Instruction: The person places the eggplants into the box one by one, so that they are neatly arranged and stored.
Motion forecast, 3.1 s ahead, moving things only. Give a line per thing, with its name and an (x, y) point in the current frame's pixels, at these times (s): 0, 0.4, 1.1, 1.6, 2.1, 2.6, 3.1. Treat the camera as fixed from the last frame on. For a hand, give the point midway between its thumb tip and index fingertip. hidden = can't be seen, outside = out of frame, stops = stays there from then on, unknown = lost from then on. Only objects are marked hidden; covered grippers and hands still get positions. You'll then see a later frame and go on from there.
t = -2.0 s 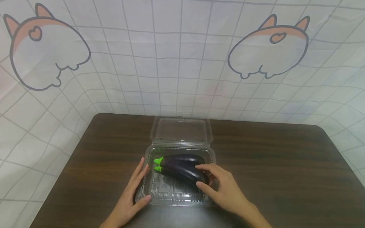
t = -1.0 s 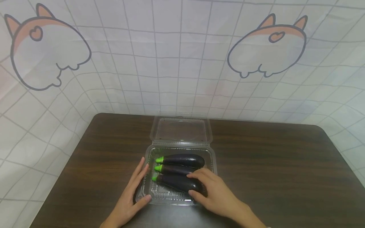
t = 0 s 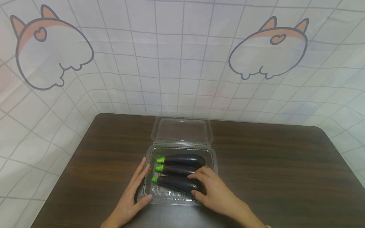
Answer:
right hand: (190, 182) (190, 182) (190, 183) (190, 183) (194, 171) (209, 146) (214, 134)

